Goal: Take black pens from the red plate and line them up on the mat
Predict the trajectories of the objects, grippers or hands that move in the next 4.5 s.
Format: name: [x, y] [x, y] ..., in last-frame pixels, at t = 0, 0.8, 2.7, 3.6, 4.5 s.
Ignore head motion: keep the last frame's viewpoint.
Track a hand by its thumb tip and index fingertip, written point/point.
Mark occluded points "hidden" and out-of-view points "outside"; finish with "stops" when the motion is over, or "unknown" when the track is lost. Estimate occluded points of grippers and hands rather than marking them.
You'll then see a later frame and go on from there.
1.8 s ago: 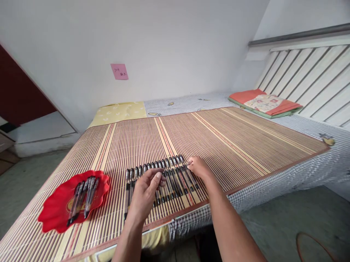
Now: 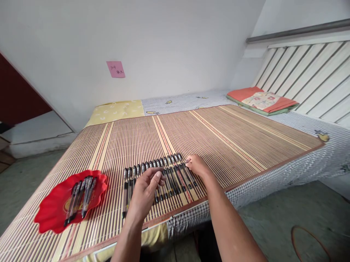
black gel pen: [72, 202] [72, 202] [62, 200] [170, 164] [142, 172]
clear and black pen cap: hidden hidden hidden [179, 145] [184, 154]
left hand: [162, 171]/[164, 171] [161, 172]/[163, 171] [73, 195]/[71, 198] [169, 170]/[164, 177] [148, 165]/[146, 171]
right hand: [186, 164]/[186, 165] [189, 162]/[187, 165] [188, 146]/[187, 148] [180, 144]/[177, 146] [184, 154]/[182, 154]

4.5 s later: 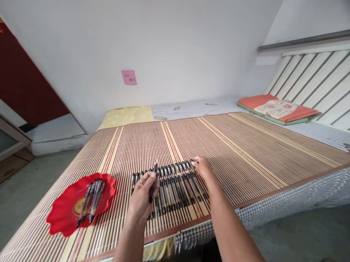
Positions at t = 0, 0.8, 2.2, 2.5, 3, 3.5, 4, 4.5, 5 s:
black gel pen: [154, 180] [160, 182] [166, 176] [166, 177] [169, 182] [169, 186] [171, 186] [176, 184] [171, 181]
left hand: [158, 172]/[155, 178] [161, 174]/[158, 181] [169, 177]/[163, 177] [169, 178]/[164, 180] [171, 177]/[169, 185] [169, 176]/[171, 185] [172, 178]/[175, 186] [176, 185]/[172, 195] [171, 179]/[170, 181]
right hand: [192, 162]/[191, 162] [192, 164]/[189, 161] [170, 166]/[168, 164] [165, 164]/[164, 167] [166, 167]/[166, 169] [168, 167]/[166, 168] [171, 169]/[168, 166] [201, 148]/[201, 148] [175, 159]/[174, 158]

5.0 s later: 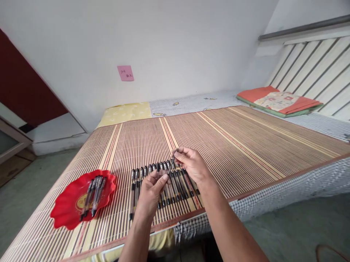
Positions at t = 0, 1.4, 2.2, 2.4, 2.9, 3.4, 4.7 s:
black gel pen: [167, 175] hidden [204, 175] stops
left hand: [169, 173]/[168, 176] [159, 169]/[162, 168] [163, 170]/[166, 171] [163, 170]/[166, 171] [165, 170]/[167, 171] [166, 171]/[169, 171] [212, 212]/[213, 195]

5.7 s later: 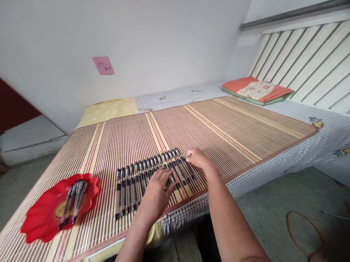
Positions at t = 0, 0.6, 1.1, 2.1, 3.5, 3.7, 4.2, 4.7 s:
black gel pen: [67, 205] [67, 205] [67, 205] [67, 205] [67, 205] [67, 205] [66, 205] [81, 178]
left hand: [174, 182]/[176, 172] [175, 183]/[178, 173] [176, 183]/[178, 173] [176, 184]/[178, 175] [165, 181]/[168, 174] [126, 179]/[130, 176] [69, 204]/[65, 211] [83, 177]/[82, 177]
right hand: [187, 160]/[188, 161] [185, 160]/[187, 160] [186, 161]/[187, 160] [187, 161]/[186, 160] [187, 152]/[187, 155] [186, 149]/[186, 150] [187, 147]/[187, 149] [183, 142]/[183, 145]

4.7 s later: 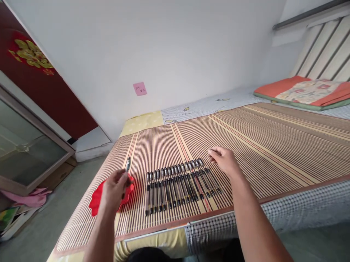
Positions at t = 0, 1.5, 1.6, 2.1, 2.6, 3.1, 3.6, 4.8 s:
black gel pen: [126, 173] [168, 173] [168, 172] [168, 172] [171, 171] [171, 172] [174, 173] [175, 178]
clear and black pen cap: [129, 163] [211, 155] [209, 155] [207, 158] [206, 159] stops
left hand: [127, 173]/[126, 173] [171, 172]/[171, 176] [171, 172]/[171, 176] [172, 171]/[171, 176] [174, 172]/[173, 177] [175, 172]/[174, 178] [178, 174]/[175, 177] [178, 173]/[180, 179]
right hand: [207, 151]/[206, 154] [209, 156]/[212, 155] [208, 157]/[210, 157] [209, 162]/[207, 160] [208, 162]/[204, 158] [208, 162]/[204, 158] [201, 154]/[200, 152] [175, 165]/[174, 166]

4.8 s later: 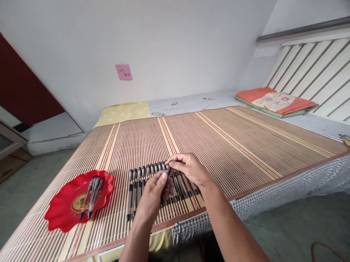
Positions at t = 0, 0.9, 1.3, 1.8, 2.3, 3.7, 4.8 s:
black gel pen: [166, 178] [166, 180] [168, 181] [176, 178] [172, 175] [169, 178] [207, 174]
left hand: [169, 173]/[170, 178] [169, 172]/[171, 183] [171, 174]/[169, 183] [178, 181]/[172, 193] [173, 177]/[172, 182] [165, 171]/[171, 169] [163, 170]/[173, 171]
right hand: [166, 164]/[164, 165] [169, 165]/[167, 165] [170, 165]/[168, 164] [191, 149]/[190, 149] [178, 154]/[177, 156] [164, 164]/[165, 169] [200, 163]/[204, 168]

